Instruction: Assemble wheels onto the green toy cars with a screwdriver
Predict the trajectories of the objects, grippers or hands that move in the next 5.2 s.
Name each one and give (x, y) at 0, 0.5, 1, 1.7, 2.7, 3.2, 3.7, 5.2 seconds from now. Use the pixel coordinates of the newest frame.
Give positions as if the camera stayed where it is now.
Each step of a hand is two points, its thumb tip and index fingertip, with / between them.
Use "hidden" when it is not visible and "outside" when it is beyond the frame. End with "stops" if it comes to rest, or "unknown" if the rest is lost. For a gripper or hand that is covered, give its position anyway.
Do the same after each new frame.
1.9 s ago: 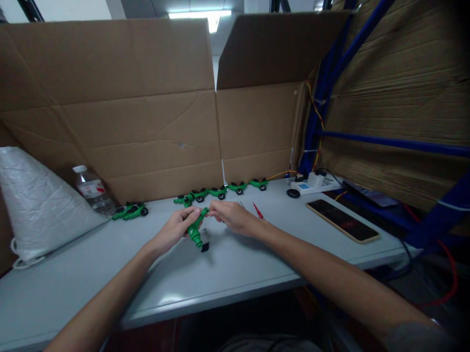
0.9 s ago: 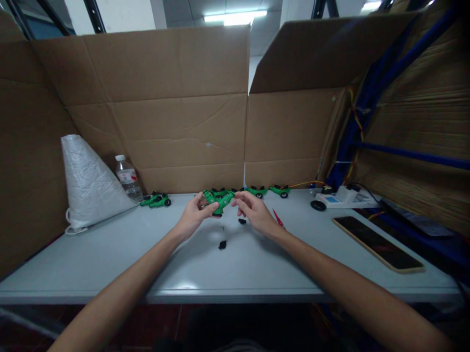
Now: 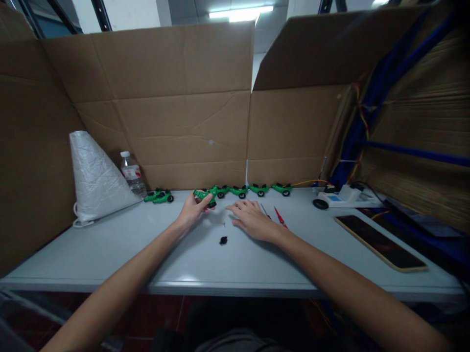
green toy vehicle body: (205, 198) (207, 196) (217, 198) (217, 199) (224, 208) stops
small black plastic part: (242, 215) (242, 214) (239, 213) (236, 200) (233, 202) stops
left hand: (214, 195)/(208, 196) (211, 193)/(210, 192) (220, 200)/(220, 196) (217, 195)/(221, 199) (226, 204)/(226, 200) (226, 206)/(225, 200) (225, 207)/(223, 199) (228, 208)/(220, 205)
right hand: (235, 220)/(226, 211) (244, 216)/(240, 217) (240, 212)/(239, 216) (238, 198)/(237, 198) (234, 200)/(235, 200) (232, 201)/(233, 202) (232, 202)/(233, 203) (232, 203)/(233, 210)

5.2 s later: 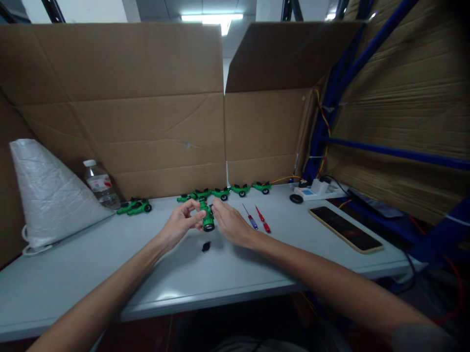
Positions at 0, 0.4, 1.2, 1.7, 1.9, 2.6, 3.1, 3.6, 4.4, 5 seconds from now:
left hand: (208, 214)/(200, 212) (208, 218)/(202, 213) (207, 215)/(206, 205) (206, 213)/(206, 202) (206, 213)/(206, 202) (206, 213)/(206, 202) (207, 215)/(209, 206) (204, 212)/(203, 201) (204, 210)/(205, 202) (206, 211)/(208, 215)

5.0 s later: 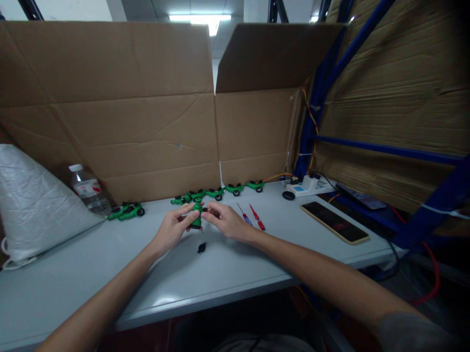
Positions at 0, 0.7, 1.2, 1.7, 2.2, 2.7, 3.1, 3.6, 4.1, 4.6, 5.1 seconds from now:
green toy vehicle body: (197, 215) (199, 219) (198, 223) (198, 219) (198, 214) (196, 220) (197, 224) (198, 221) (197, 213) (196, 216) (183, 208)
left hand: (200, 212)/(203, 216) (200, 211)/(206, 214) (202, 211)/(206, 222) (202, 212)/(206, 210) (200, 214)/(204, 208) (199, 211)/(204, 219) (201, 212)/(204, 223) (201, 212)/(204, 218) (199, 213)/(204, 206) (201, 211)/(204, 212) (182, 199)/(186, 203)
right hand: (203, 215)/(212, 220) (203, 220)/(207, 214) (204, 224)/(208, 219) (203, 213)/(210, 217) (204, 212)/(213, 219) (201, 223)/(207, 219) (202, 226)/(209, 218) (202, 214)/(208, 219) (201, 214)/(210, 217) (202, 219)/(205, 216) (206, 223)/(204, 225)

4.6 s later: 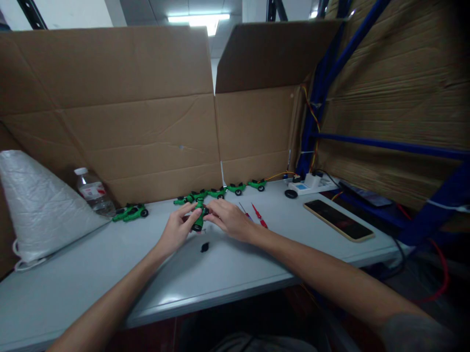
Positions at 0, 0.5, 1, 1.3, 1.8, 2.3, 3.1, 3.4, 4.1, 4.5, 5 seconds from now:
green toy vehicle body: (199, 216) (186, 209) (186, 211) (188, 210) (191, 217) (195, 218) (209, 226) stops
small black plastic part: (206, 210) hidden hidden hidden hidden hidden (205, 226) stops
left hand: (203, 211)/(206, 212) (184, 199)/(188, 203) (188, 201)/(191, 203) (191, 203)/(190, 205) (197, 211)/(192, 215) (201, 216)/(196, 214) (210, 232)/(207, 226) stops
right hand: (205, 219)/(207, 216) (209, 223)/(206, 224) (210, 234)/(202, 234) (211, 232)/(206, 235) (215, 227)/(216, 230) (223, 223)/(222, 221) (220, 215)/(219, 218) (218, 211)/(216, 214) (217, 210)/(214, 214) (221, 209)/(214, 213) (216, 212)/(212, 215)

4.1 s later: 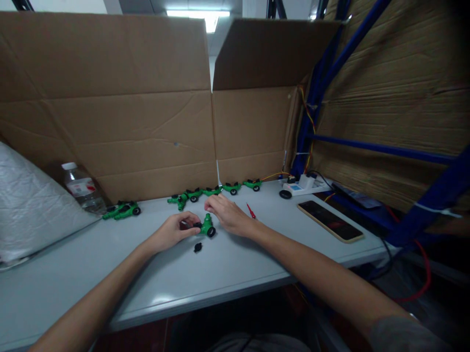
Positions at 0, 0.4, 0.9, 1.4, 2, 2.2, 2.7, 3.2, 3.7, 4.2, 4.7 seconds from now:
right hand: (210, 209)/(208, 213) (214, 208)/(208, 212) (209, 211)/(206, 214) (207, 212)/(203, 216) (203, 218)/(203, 219) (201, 221)/(202, 223) (199, 225)/(198, 227) (202, 224)/(197, 226) (202, 224)/(198, 227) (205, 215)/(202, 218) (233, 204)/(236, 200)

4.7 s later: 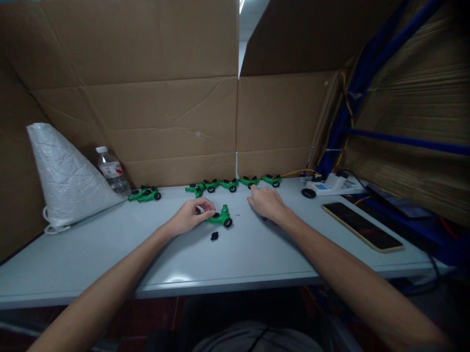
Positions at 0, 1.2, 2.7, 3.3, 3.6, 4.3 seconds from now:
blue-handled screwdriver: (260, 209) (260, 209) (260, 209) (252, 204) (249, 203) (229, 172)
right hand: (250, 197)/(254, 193) (216, 213)/(217, 215) (218, 214)/(215, 214) (244, 197)/(249, 194) (248, 209)/(252, 201) (223, 176)/(223, 175)

